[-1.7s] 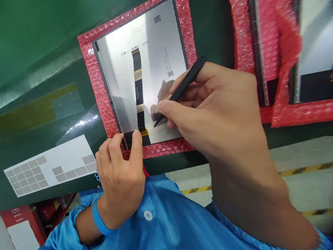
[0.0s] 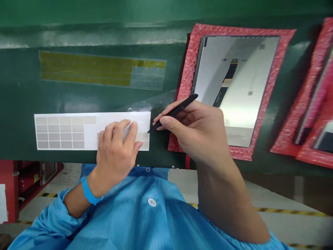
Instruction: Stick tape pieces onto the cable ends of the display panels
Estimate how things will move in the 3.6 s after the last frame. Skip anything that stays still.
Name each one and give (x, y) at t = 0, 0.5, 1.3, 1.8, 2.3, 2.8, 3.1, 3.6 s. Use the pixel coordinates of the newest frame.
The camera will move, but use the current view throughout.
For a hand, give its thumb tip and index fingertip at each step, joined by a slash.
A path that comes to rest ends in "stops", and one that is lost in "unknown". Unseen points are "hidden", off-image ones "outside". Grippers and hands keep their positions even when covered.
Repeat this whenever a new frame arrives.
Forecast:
black tweezers: (173, 112) (175, 112) (274, 109) (276, 95) (275, 94) (279, 92) (280, 96) (296, 100)
grey tape piece: (144, 146) (144, 146) (191, 137) (216, 126) (214, 127) (216, 127) (210, 129) (199, 127)
left hand: (137, 140)/(135, 124) (137, 141)/(136, 124) (137, 141)/(135, 123) (197, 135)/(203, 125) (195, 137)/(205, 125) (192, 136)/(210, 122) (189, 136)/(205, 121) (196, 150)/(211, 124)
right hand: (154, 117)/(161, 119) (155, 117)/(163, 117) (254, 113)/(252, 109) (246, 100)/(255, 96) (237, 100)/(254, 96) (239, 96)/(257, 96) (238, 102)/(261, 100) (266, 97)/(279, 99)

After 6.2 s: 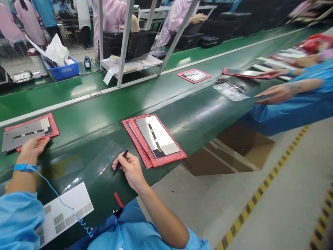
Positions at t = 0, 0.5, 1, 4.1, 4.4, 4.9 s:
black tweezers: (120, 162) (128, 172) (137, 162) (97, 196) (90, 212) (76, 201)
display panel on red bubble wrap: (30, 133) (25, 140) (7, 142) hidden outside outside
left hand: (35, 129)/(38, 132) (25, 137)/(29, 139) (27, 131)/(29, 134) unknown
right hand: (116, 154)/(116, 159) (123, 169)/(125, 171) (134, 166)/(136, 168) (100, 180)/(95, 193) (85, 211)/(86, 216) (69, 202)/(77, 198)

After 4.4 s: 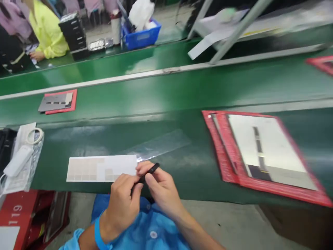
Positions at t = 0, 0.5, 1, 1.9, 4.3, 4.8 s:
black tweezers: (146, 175) (129, 160) (120, 155) (145, 146) (281, 78) (245, 94)
display panel on red bubble wrap: (323, 65) (323, 65) (323, 65) (323, 65) (323, 65) (288, 52)
left hand: (139, 182)/(145, 183) (111, 175)/(112, 165) (115, 177)/(113, 164) (109, 168)/(109, 158) unknown
right hand: (147, 171)/(142, 176) (124, 158)/(129, 158) (113, 157)/(118, 157) (139, 143)/(142, 149) (264, 86)/(277, 84) (252, 80)/(259, 79)

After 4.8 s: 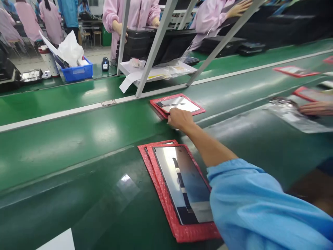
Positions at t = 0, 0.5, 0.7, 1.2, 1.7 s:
black tweezers: (166, 133) (149, 152) (143, 195) outside outside
display panel on red bubble wrap: (177, 106) (143, 145) (127, 187) (123, 238) (134, 214)
right hand: (167, 118)/(170, 116) (147, 154)/(144, 152) (142, 195)/(137, 193) (161, 244)/(150, 240) outside/(147, 246)

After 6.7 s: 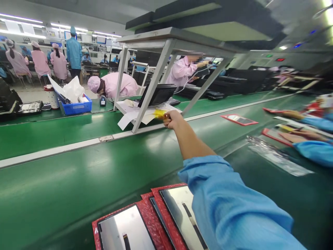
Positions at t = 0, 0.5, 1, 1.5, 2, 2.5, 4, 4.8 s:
yellow tape sheet: (160, 114) (169, 101) outside outside outside outside outside outside
right hand: (162, 107)/(160, 111) (183, 99)/(187, 108) unknown

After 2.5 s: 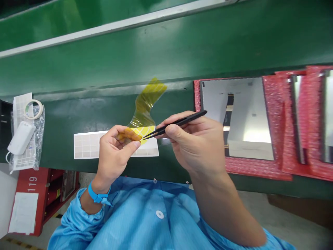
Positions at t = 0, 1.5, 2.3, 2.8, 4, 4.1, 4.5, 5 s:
black tweezers: (175, 124) (140, 96) (139, 96) (148, 90) (263, 118) (263, 119) (264, 119) (277, 120)
yellow tape sheet: (144, 112) (133, 111) (133, 111) (131, 110) (122, 96) stops
small yellow tape piece: hidden hidden (128, 111) (131, 109) (224, 137) stops
left hand: (144, 143)/(133, 136) (125, 118)/(131, 106) (124, 119)/(132, 107) (124, 119)/(129, 106) (204, 142)/(216, 133) (204, 142)/(215, 133) (202, 143)/(219, 136) (205, 145)/(219, 136)
right hand: (161, 126)/(165, 123) (129, 98)/(136, 100) (126, 100)/(135, 101) (138, 88)/(146, 95) (236, 115)/(249, 116) (237, 116)/(250, 116) (237, 117)/(253, 116) (246, 116)/(263, 118)

